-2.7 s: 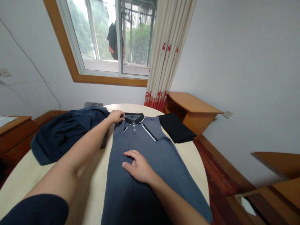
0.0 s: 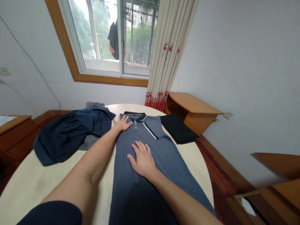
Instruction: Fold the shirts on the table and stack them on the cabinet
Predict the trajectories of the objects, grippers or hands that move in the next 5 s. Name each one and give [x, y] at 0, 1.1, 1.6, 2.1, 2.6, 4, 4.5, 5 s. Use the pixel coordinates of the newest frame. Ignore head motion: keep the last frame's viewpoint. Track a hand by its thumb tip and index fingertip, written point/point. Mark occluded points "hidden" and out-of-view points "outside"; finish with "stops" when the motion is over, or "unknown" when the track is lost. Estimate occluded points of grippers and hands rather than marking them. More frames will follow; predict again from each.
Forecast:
blue-grey polo shirt: [151, 156] [145, 156] [145, 156] [142, 160] [141, 163] stops
left hand: [133, 122]/[128, 116] [128, 140]/[126, 132] [124, 199]/[124, 170] outside [126, 198]/[129, 181] [137, 174]/[138, 162] [140, 179]/[137, 157] outside/[157, 189]
right hand: [129, 155]/[131, 145] [132, 135]/[129, 134] [137, 155]/[136, 148] [133, 222]/[130, 197] [128, 174]/[129, 174] [142, 160]/[141, 160] [143, 160]/[141, 159] [151, 153]/[148, 151]

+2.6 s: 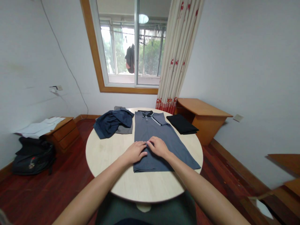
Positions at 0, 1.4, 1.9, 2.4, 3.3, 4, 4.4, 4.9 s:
left hand: [147, 154]/[148, 148] [153, 145]/[153, 141] [154, 149]/[152, 139] [166, 170]/[165, 155] [148, 147]/[145, 139] [149, 144]/[151, 142] [160, 160]/[163, 159] [162, 162]/[162, 162]
right hand: [148, 142]/[148, 145] [155, 141]/[155, 141] [156, 141]/[155, 141] [161, 135]/[159, 136] [185, 155]/[188, 156] [157, 154]/[160, 155] [161, 123]/[163, 125] [156, 118]/[159, 118]

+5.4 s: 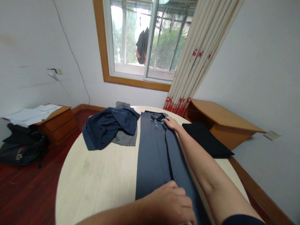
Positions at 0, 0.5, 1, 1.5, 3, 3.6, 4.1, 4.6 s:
blue-grey polo shirt: [162, 156] [161, 156] [160, 156] [162, 157] [172, 199] [156, 156] [155, 154] [153, 152]
left hand: [191, 223]/[189, 224] [184, 224]/[187, 219] [185, 221]/[187, 205] [162, 172]/[161, 158] outside [142, 145]/[139, 136] [144, 129]/[143, 125] [144, 132]/[143, 126]
right hand: [163, 119]/[163, 119] [163, 123]/[164, 120] [160, 124]/[162, 120] [167, 121]/[167, 117] outside [175, 151]/[177, 149] [173, 139]/[171, 135] [167, 139]/[168, 134]

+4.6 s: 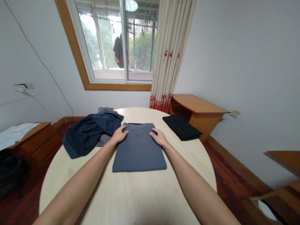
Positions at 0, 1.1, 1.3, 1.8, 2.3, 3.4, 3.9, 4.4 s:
blue-grey polo shirt: [139, 148] [137, 151] [136, 151] [137, 164] [139, 183] [137, 190] [138, 178] [138, 178]
left hand: [128, 131]/[127, 126] [134, 154]/[135, 145] [126, 149]/[126, 143] [123, 169]/[124, 163] [122, 141]/[121, 137] [132, 145]/[133, 137] [135, 150]/[132, 140] [136, 142]/[133, 134]
right hand: [149, 133]/[150, 129] [141, 149]/[142, 140] [149, 143]/[152, 136] [159, 157]/[158, 155] [156, 140]/[154, 137] [147, 144]/[144, 136] [146, 145]/[147, 137] [150, 136]/[151, 130]

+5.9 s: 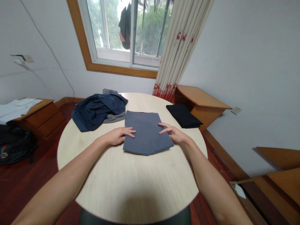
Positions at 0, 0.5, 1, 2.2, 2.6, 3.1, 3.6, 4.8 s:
blue-grey polo shirt: [146, 133] [147, 131] [144, 127] [146, 140] [145, 140] [145, 137] [145, 139] [147, 142]
left hand: [128, 138]/[136, 138] [130, 134]/[134, 133] [131, 130]/[124, 119] [130, 131]/[126, 131] [127, 129]/[122, 130] [147, 140]/[147, 132] [144, 140]/[140, 130] [130, 127]/[129, 124]
right hand: [163, 136]/[159, 135] [165, 135]/[164, 133] [161, 127]/[162, 125] [160, 129]/[159, 123] [162, 131]/[160, 122] [145, 135]/[143, 126] [150, 129]/[150, 123] [154, 130]/[156, 136]

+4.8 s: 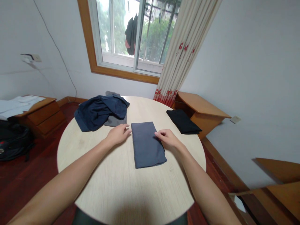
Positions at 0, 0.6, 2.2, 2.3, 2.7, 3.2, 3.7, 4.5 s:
blue-grey polo shirt: [147, 145] [146, 150] hidden hidden [186, 120] stops
navy blue shirt: [100, 111] [100, 111] [100, 111] [100, 111] [100, 111] [100, 111] [100, 110] [139, 129]
left hand: [131, 130]/[129, 127] [138, 127]/[137, 127] [141, 135]/[142, 134] [141, 136]/[143, 135] [142, 137]/[143, 138] [138, 132]/[138, 132] [103, 116]/[92, 108] [138, 132]/[142, 130]
right hand: [154, 134]/[156, 140] [148, 141]/[146, 133] unknown

